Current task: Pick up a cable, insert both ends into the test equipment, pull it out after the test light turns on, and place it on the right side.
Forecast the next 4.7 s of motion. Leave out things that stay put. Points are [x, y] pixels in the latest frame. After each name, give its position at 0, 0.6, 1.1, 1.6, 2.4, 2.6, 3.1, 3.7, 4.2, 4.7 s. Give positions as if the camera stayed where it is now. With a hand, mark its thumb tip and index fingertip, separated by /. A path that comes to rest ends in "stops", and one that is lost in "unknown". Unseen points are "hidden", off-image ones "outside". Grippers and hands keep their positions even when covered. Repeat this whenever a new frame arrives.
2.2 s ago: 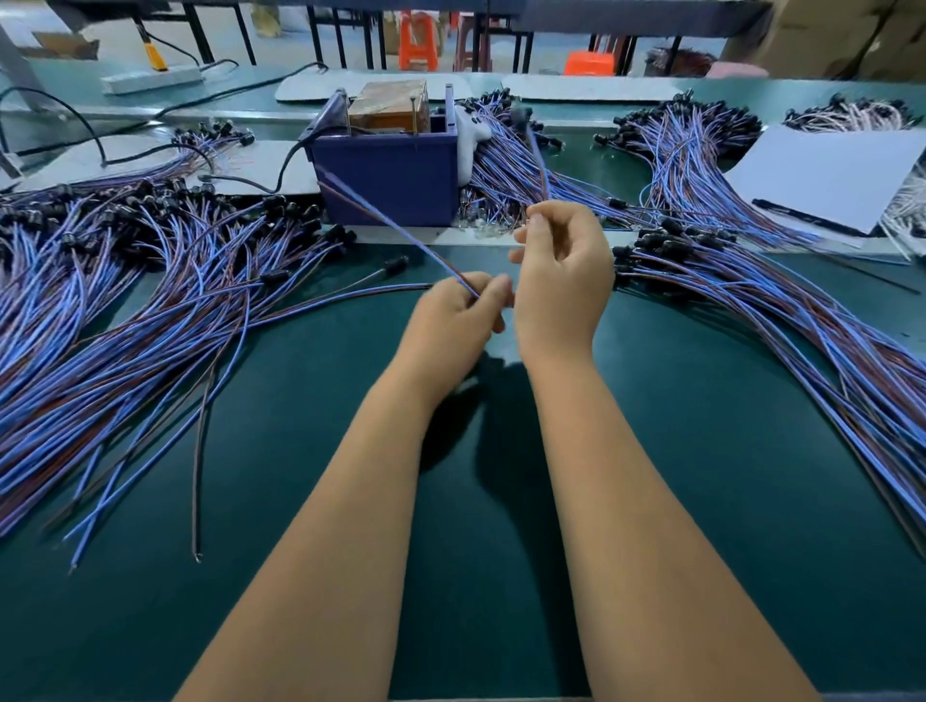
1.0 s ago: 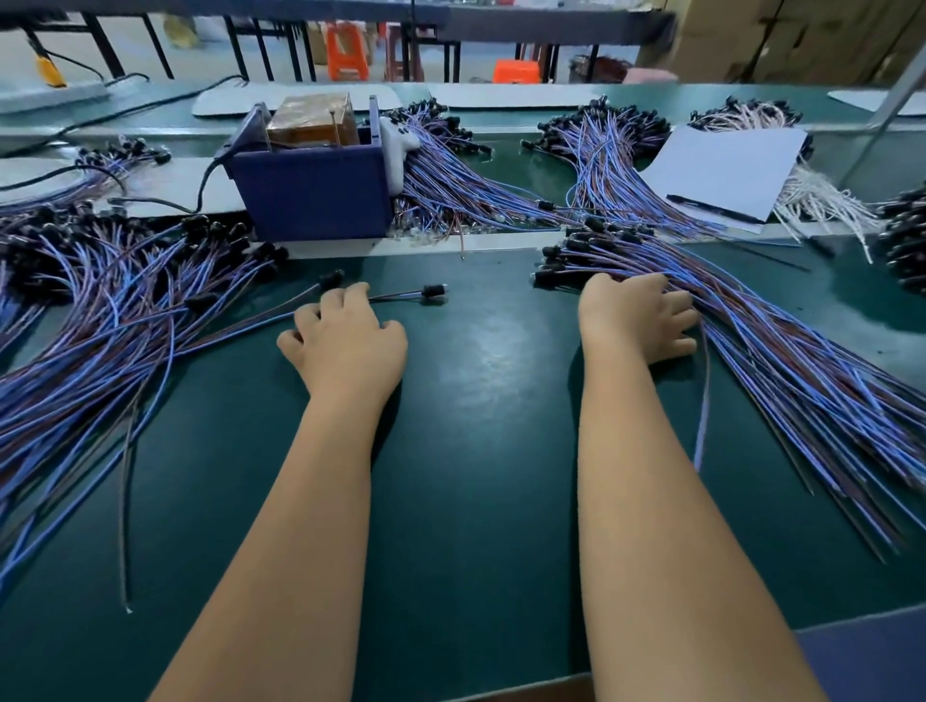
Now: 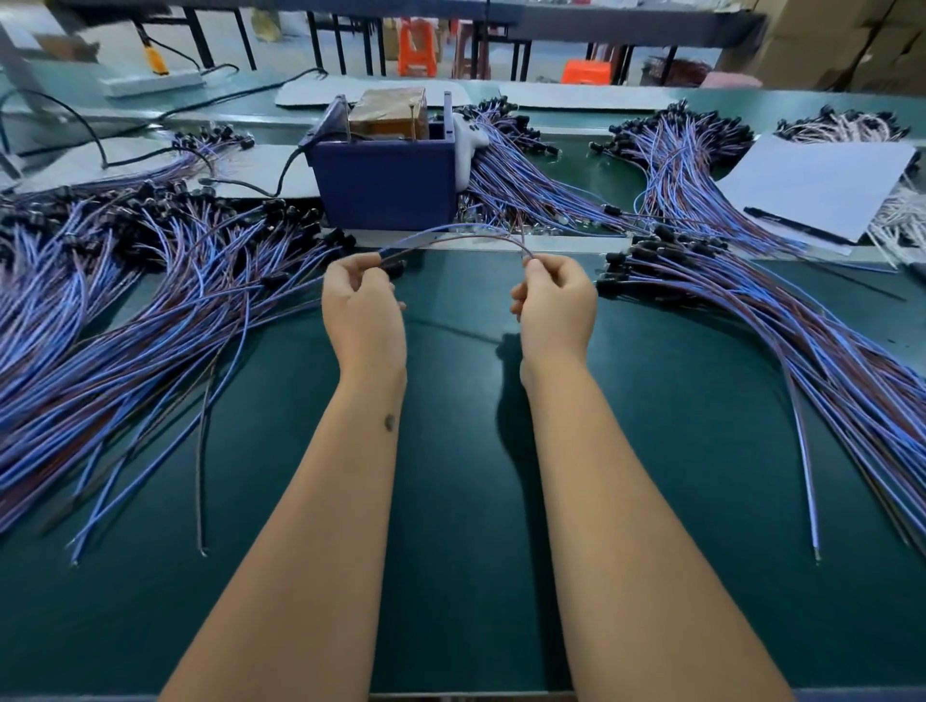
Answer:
blue-brown cable with black lamp socket: [470, 232] [374, 290] [458, 353] [391, 336] [394, 329] [390, 328] [389, 329] [389, 327] [388, 328] [420, 314]
left hand: [373, 281]/[383, 259] [316, 259]/[340, 250] [474, 294]/[483, 310] [359, 271]/[382, 270] [344, 267]/[360, 262] [343, 268]/[357, 261] [339, 268]/[353, 263] [341, 270]/[355, 264] [340, 270]/[354, 262] [430, 267]/[445, 266]
right hand: [529, 266]/[520, 265] [425, 341]/[421, 349] [477, 269]/[455, 290] [501, 262]/[477, 267] [471, 255]/[461, 230] [462, 251]/[450, 227] [458, 252]/[443, 231] [469, 250]/[456, 227] [464, 248]/[452, 225] [439, 265]/[435, 268]

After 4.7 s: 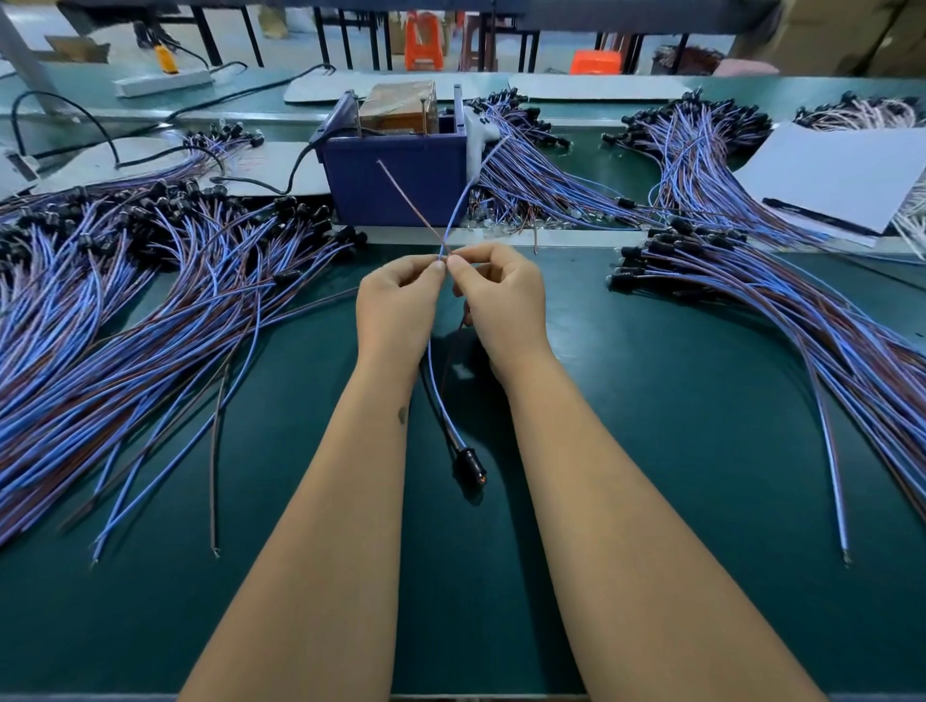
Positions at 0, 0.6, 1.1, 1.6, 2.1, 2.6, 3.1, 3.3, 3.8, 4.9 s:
blue-brown cable with black lamp socket: [434, 311] [415, 285] [464, 284] [584, 342] [795, 282] hidden hidden hidden hidden hidden
blue-brown cable with black lamp socket: [282, 316] [282, 316] [282, 316] [282, 316] [282, 316] [289, 314] [295, 321] [315, 314] [469, 250] [449, 290]
left hand: [442, 263]/[458, 262] [365, 239]/[371, 256] [437, 265]/[443, 280] [559, 366]/[573, 364] [555, 347]/[580, 346] [372, 313]/[358, 264] [372, 304]/[393, 282] [382, 272]/[406, 257] [502, 303]/[522, 305] [439, 264]/[450, 260]
right hand: [452, 261]/[449, 264] [409, 321]/[415, 324] [540, 257]/[523, 217] [603, 288]/[584, 250] [763, 271]/[737, 237] [439, 306]/[428, 291] [463, 286]/[448, 276] [498, 264]/[481, 258] [493, 280]/[486, 264] [448, 281]/[435, 292]

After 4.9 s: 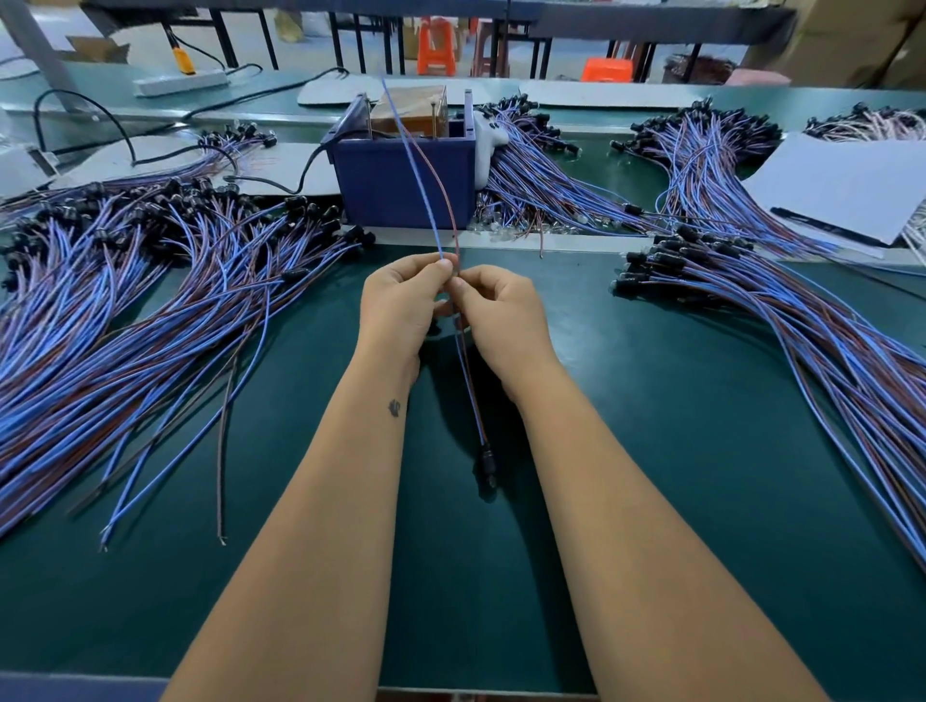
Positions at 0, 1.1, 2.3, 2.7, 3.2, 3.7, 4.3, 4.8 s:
blue-brown cable with black lamp socket: [453, 290] [413, 305] [445, 301] [444, 266] [534, 319] [713, 299] [776, 342] [774, 340]
left hand: [445, 265]/[456, 261] [384, 266]/[400, 258] [446, 259]/[463, 259] [413, 232]/[427, 245] [542, 319]/[543, 343] [622, 370]/[676, 363] [624, 342]/[656, 353] [419, 284]/[444, 270]
right hand: [453, 282]/[440, 293] [481, 270]/[468, 265] [449, 284]/[439, 278] [455, 287]/[454, 289] [568, 253]/[561, 236] [692, 266]/[690, 251] [687, 284]/[672, 261] [459, 277]/[441, 280]

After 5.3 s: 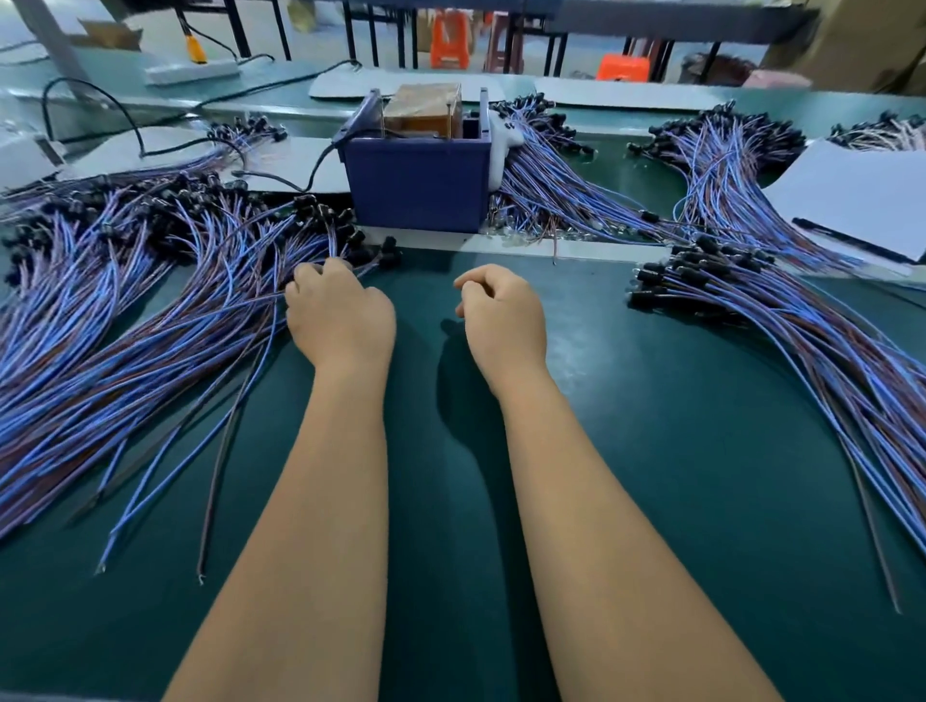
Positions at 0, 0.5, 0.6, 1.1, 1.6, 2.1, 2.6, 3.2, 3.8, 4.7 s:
blue-brown cable with black lamp socket: [217, 347] [231, 350] [243, 335] [480, 257] [476, 279] [445, 309] [460, 308] [475, 326] [474, 304] [468, 296]
left hand: [353, 292]/[336, 272] [302, 302]/[310, 272] [319, 281]/[329, 259] [521, 281]/[511, 323] [443, 262]/[470, 270] [429, 252]/[453, 252] [468, 279]/[500, 280] [406, 258]/[427, 260] [351, 252]/[373, 242] [364, 251]/[386, 245]
right hand: [473, 288]/[450, 285] [469, 293]/[445, 291] [468, 293]/[445, 291] [517, 258]/[490, 267] [480, 279]/[471, 279] [463, 311]/[461, 316] [477, 280]/[472, 286] [505, 272]/[506, 274] [506, 262]/[493, 248] [477, 274]/[463, 258]

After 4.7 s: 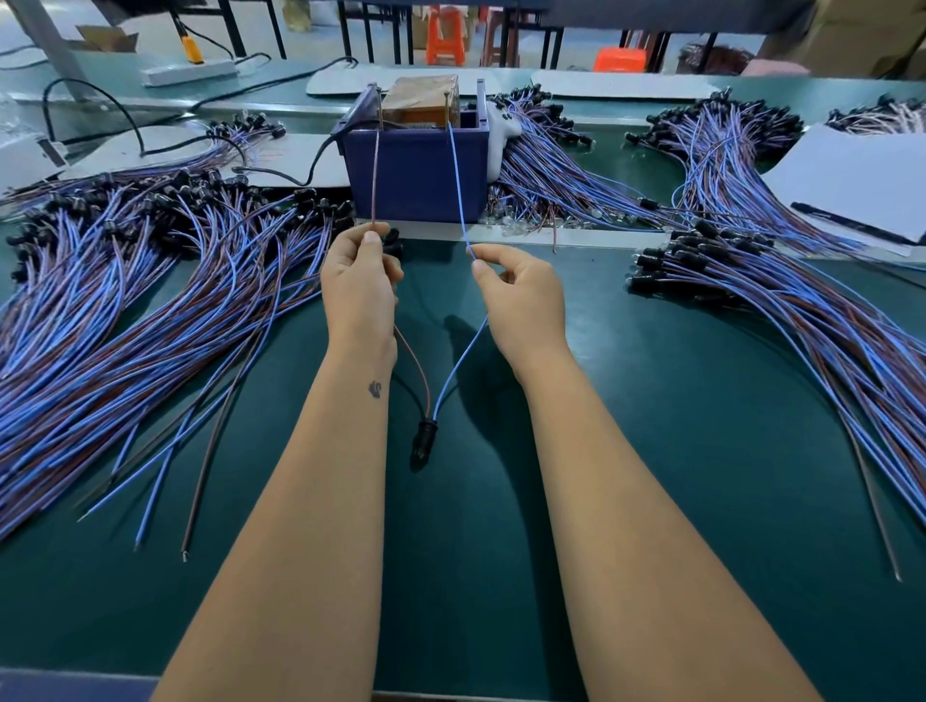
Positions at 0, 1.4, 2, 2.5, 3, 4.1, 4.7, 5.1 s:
blue-brown cable with black lamp socket: [470, 282] [468, 287] [476, 288] [491, 290] [494, 288] [495, 286] [433, 267] [463, 248]
left hand: [366, 241]/[388, 234] [385, 251]/[408, 249] [389, 251]/[412, 249] [383, 251]/[405, 247] [365, 256]/[383, 244] [371, 248]/[388, 239] [397, 228]/[407, 238] [415, 230]/[440, 251]
right hand: [479, 261]/[465, 246] [476, 268]/[461, 255] [491, 262]/[476, 250] [507, 265]/[490, 254] [510, 263]/[494, 254] [510, 261]/[492, 248] [435, 282]/[433, 315] [522, 238]/[507, 226]

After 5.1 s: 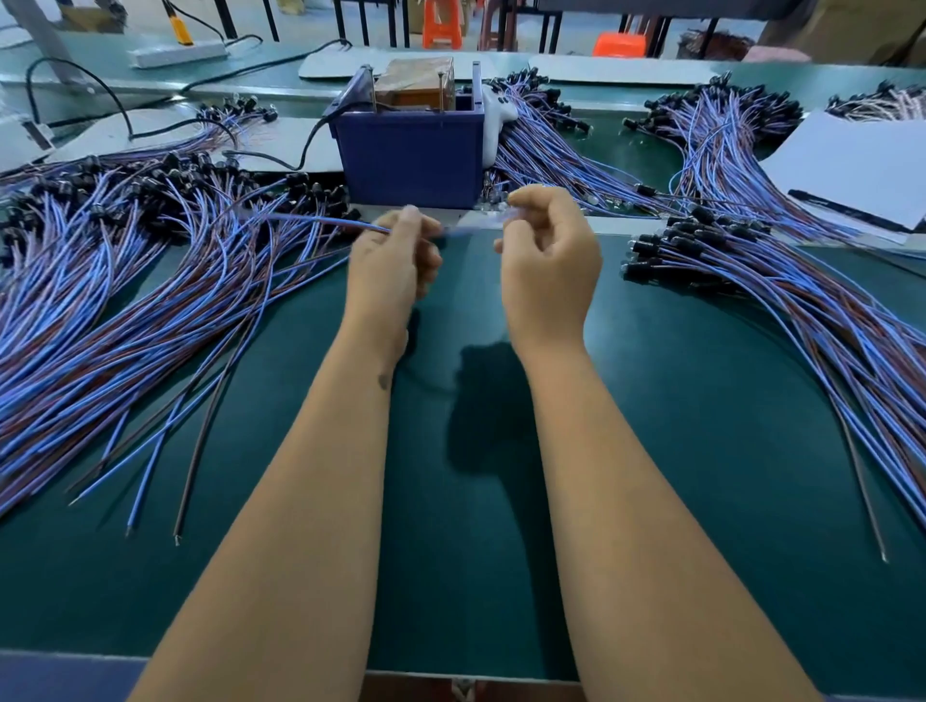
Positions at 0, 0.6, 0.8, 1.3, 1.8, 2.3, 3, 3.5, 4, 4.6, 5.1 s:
blue-brown cable with black lamp socket: [456, 232] [638, 314] [758, 324] [800, 347] stops
blue-brown cable with black lamp socket: hidden hidden hidden hidden [271, 313] [300, 262] [535, 287] [488, 294] [458, 288] [412, 296] [413, 294]
left hand: [408, 214]/[433, 236] [618, 338]/[631, 329] [681, 371]/[748, 319] [508, 285]/[519, 261] [353, 266]/[346, 253] [402, 202]/[425, 200] [450, 227]/[470, 249] [469, 246]/[487, 236] [432, 237]/[444, 232] [386, 245]/[405, 220] [382, 258]/[394, 236]
right hand: [516, 222]/[501, 210] [652, 279]/[627, 253] [764, 267]/[722, 242] [564, 267]/[535, 255] [452, 286]/[427, 281] [469, 272]/[439, 263] [527, 230]/[508, 230] [478, 253]/[465, 250] [479, 242]/[468, 246] [509, 244]/[497, 210] [517, 234]/[509, 212]

